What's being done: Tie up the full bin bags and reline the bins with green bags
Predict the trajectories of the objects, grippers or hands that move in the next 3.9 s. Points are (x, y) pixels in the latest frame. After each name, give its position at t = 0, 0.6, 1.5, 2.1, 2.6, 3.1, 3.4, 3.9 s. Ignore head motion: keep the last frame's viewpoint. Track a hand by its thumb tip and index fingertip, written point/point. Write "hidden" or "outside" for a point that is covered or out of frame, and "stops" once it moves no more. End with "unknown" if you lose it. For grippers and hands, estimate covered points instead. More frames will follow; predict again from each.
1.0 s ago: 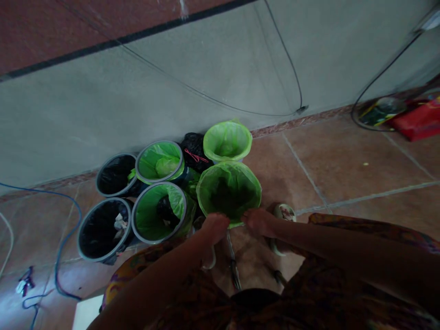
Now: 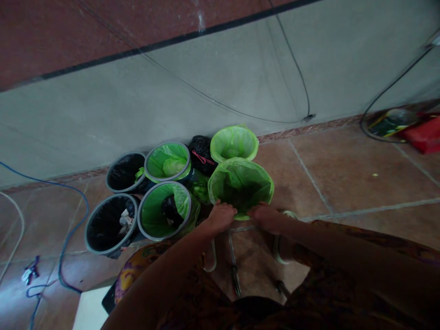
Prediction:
left hand: (232, 219)/(233, 218) (229, 220)/(226, 220) (229, 220)/(228, 218) (225, 219)/(226, 215) (220, 214)/(219, 209) unknown

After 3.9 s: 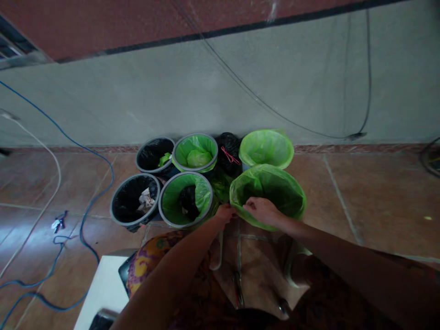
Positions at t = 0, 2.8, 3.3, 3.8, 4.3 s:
dark grey-brown waste bin: (267, 199) (265, 197) (260, 206) stops
empty green bin liner: (267, 195) (266, 193) (261, 202) stops
left hand: (236, 211)/(238, 211) (248, 220)/(247, 221) (261, 223)/(264, 214) (229, 217)/(238, 219) (232, 211)/(231, 215)
right hand: (246, 207)/(247, 209) (277, 229)/(273, 230) (287, 211)/(278, 210) (261, 236)/(255, 233) (270, 232)/(264, 228)

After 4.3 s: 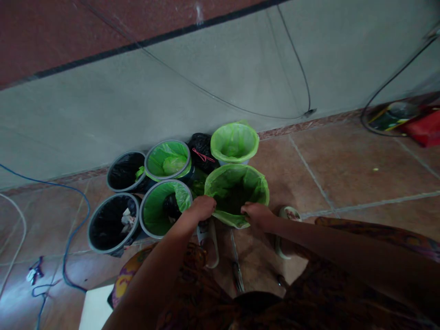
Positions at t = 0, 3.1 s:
left hand: (212, 209)/(212, 212) (213, 192)/(202, 185)
right hand: (249, 218)/(245, 217) (225, 195)/(222, 191)

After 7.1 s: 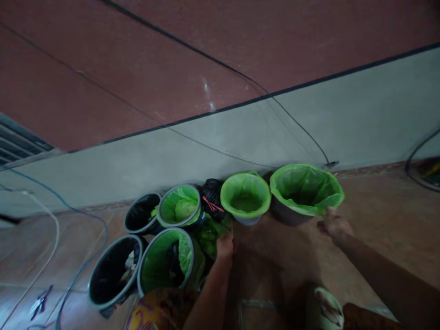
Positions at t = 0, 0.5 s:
left hand: (232, 234)/(235, 236) (160, 256)/(161, 252)

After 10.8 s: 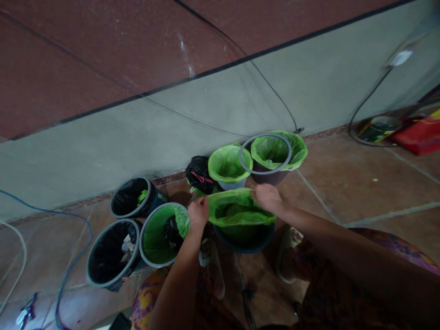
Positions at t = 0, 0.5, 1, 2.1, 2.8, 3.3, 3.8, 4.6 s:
filled green drawstring bag: (240, 214) (244, 214) (241, 212) (241, 224) (239, 221) (238, 220) (236, 222) (239, 227)
left hand: (207, 198)/(208, 203) (211, 209)/(207, 199) (205, 200)/(206, 194) (229, 191)/(229, 176) (234, 197)/(240, 202) (223, 196)/(228, 200) (221, 196)/(226, 200) (241, 208)/(246, 209)

